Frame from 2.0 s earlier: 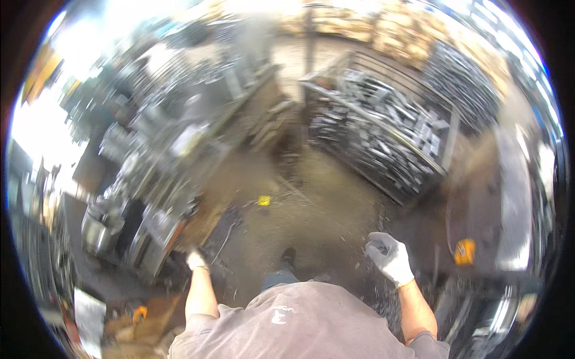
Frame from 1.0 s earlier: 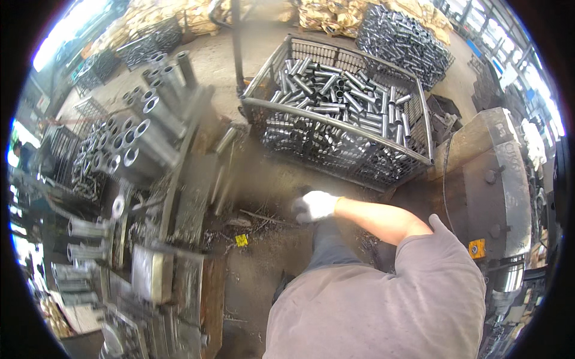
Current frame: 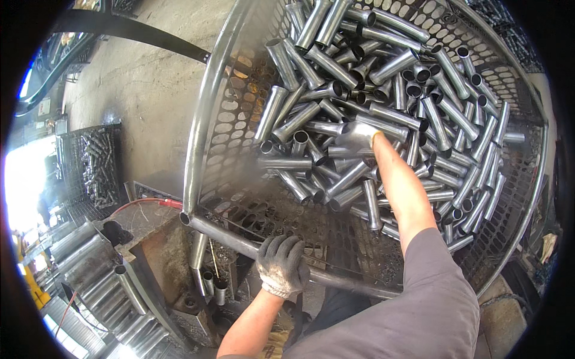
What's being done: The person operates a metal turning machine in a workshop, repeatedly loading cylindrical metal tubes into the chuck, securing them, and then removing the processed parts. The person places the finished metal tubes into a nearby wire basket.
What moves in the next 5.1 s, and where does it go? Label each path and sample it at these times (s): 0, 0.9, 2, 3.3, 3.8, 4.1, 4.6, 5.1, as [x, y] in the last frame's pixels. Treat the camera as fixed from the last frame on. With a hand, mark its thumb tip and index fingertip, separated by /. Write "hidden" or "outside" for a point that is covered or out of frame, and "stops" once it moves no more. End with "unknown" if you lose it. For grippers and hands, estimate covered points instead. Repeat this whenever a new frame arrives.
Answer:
flared steel tube: [328, 129] outside [146, 349] stops
flared steel tube: hidden hidden [176, 349] [175, 354] [168, 356] outside outside outside
left hand: [301, 259]/[302, 242] outside/[223, 355] outside outside outside outside outside outside
right hand: [334, 135]/[339, 133] outside [151, 342]/[144, 333] [180, 357]/[179, 350] [168, 355]/[160, 349] outside outside outside

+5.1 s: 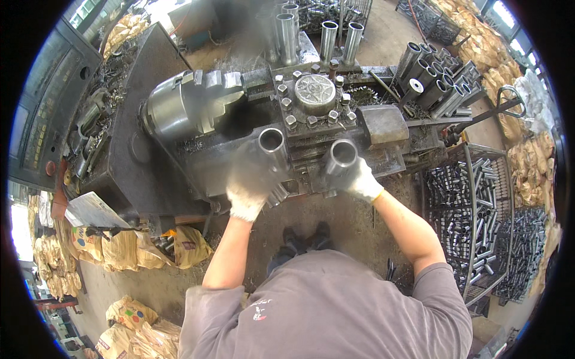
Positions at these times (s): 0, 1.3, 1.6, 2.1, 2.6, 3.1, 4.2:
flared steel tube: [273, 154] [245, 67] [256, 85] [251, 88] [237, 82] [237, 82] hidden
flared steel tube: [340, 163] [335, 164] [335, 164] [335, 164] [335, 164] [335, 164] outside
slotted steel clamping sleeve: [276, 193] [231, 76] hidden hidden hidden hidden hidden
left hand: [282, 173]/[250, 144] [234, 155]/[229, 147] [216, 213]/[215, 211] [163, 255]/[173, 253] [156, 249]/[158, 248] [68, 144]/[54, 140] [324, 353]/[324, 351]
right hand: [328, 178]/[333, 158] [281, 74]/[255, 44] [281, 88]/[273, 76] [275, 99]/[275, 90] [286, 55]/[283, 40] [406, 131]/[405, 115] outside

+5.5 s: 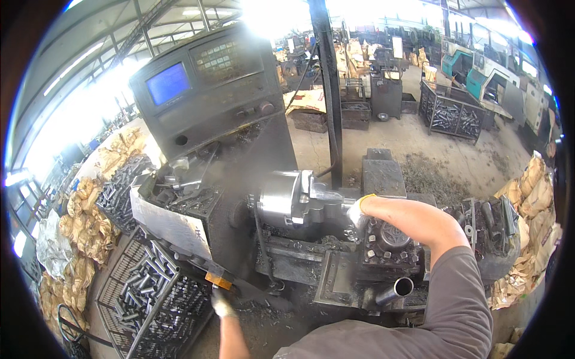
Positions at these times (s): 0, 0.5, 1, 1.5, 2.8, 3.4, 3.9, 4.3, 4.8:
flared steel tube: [394, 292] [394, 292] [394, 292] [394, 292] [394, 292] [312, 308] [311, 255] [344, 201] [336, 211]
flared steel tube: [346, 206] [346, 206] [334, 204] [407, 145] [433, 358] hidden hidden hidden hidden
slotted steel clamping sleeve: hidden hidden hidden hidden [298, 291] [298, 306] [311, 257] [333, 197] hidden
left hand: [216, 289]/[219, 288] [290, 217]/[287, 189] [288, 200]/[279, 177] [285, 203]/[279, 179] [300, 273]/[313, 275] [307, 278]/[325, 290] [290, 248]/[310, 244] [337, 253]/[337, 256] [223, 299]/[233, 299]
right hand: [357, 234]/[356, 227] [385, 195]/[385, 190] [346, 225]/[344, 214] [399, 179]/[413, 161] outside [330, 314]/[326, 295] [311, 275]/[323, 265] [354, 220]/[349, 191] [344, 225]/[344, 211]

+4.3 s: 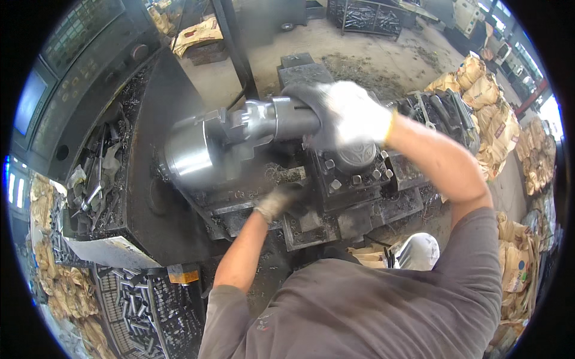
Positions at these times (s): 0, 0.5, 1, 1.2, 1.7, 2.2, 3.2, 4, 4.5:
flared steel tube: [286, 121] [273, 132] [268, 131] [276, 126] [276, 126] hidden hidden hidden hidden
left hand: [292, 181]/[293, 183] [201, 281]/[209, 276] [185, 284]/[191, 281] [180, 287]/[179, 286] [130, 99]/[107, 79] [253, 302]/[251, 303] outside outside [157, 345]/[165, 343]
right hand: [306, 142]/[287, 105] [289, 146]/[283, 129] [285, 136]/[273, 116] [297, 121]/[291, 92] [368, 169]/[355, 142] [305, 294]/[282, 289] outside [146, 311]/[140, 305] [154, 310]/[153, 304]

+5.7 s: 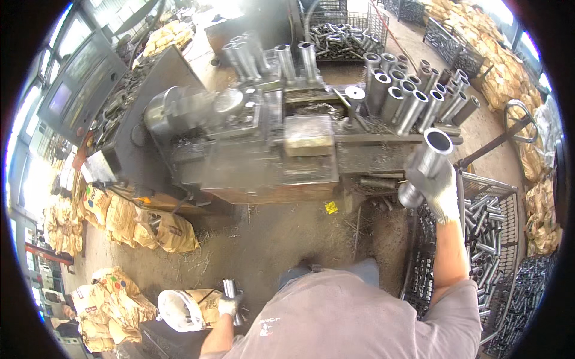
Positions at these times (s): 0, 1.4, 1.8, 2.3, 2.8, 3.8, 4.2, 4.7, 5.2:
flared steel tube: hidden [211, 96] [211, 96] [211, 96] [211, 96] [227, 102] [225, 82] [197, 178] [205, 179]
flared steel tube: [425, 167] hidden hidden hidden hidden [264, 55] stops
flared steel tube: [232, 301] [206, 141] stops
slotted steel clamping sleeve: hidden hidden hidden hidden hidden hidden hidden [195, 164] [201, 189]
left hand: [243, 294]/[232, 293] [188, 186]/[185, 176] [217, 323]/[222, 323] [206, 307]/[208, 306] [205, 223]/[205, 218] [174, 105]/[168, 86] [174, 104]/[168, 84] [197, 169]/[209, 165] [196, 175]/[204, 173]
right hand: [413, 176]/[420, 158] [232, 97]/[232, 96] [225, 106]/[227, 104] [222, 96]/[225, 93] [199, 24]/[199, 17] [233, 111]/[232, 104] [250, 80]/[250, 72] [195, 185]/[208, 189] [212, 198]/[218, 185]

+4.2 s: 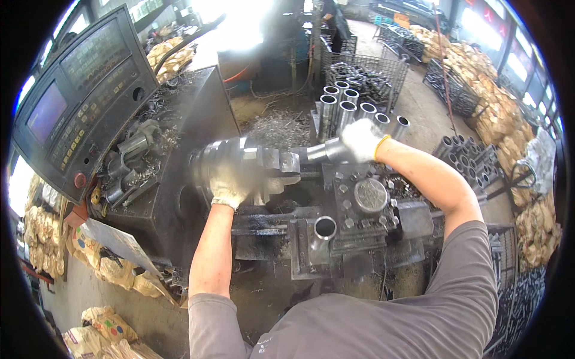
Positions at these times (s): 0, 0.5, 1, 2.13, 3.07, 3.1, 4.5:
flared steel tube: [322, 152] [304, 276] [322, 280] [373, 256] stops
flared steel tube: [322, 238] [322, 238] [322, 238] [297, 253] [305, 168] [307, 169] [308, 173]
slotted steel clamping sleeve: hidden [288, 255] [285, 277] [287, 237] hidden hidden hidden
left hand: [245, 168]/[236, 138] [299, 264]/[300, 254] [279, 264]/[284, 259] [256, 239]/[281, 225] [179, 299]/[189, 300] [179, 297]/[188, 299] [272, 301]/[268, 294]
right hand: [353, 156]/[351, 145] [302, 284]/[303, 280] [322, 295]/[321, 278] [284, 268]/[300, 249] [320, 181]/[323, 171] [326, 182]/[329, 173] [404, 255]/[403, 227]

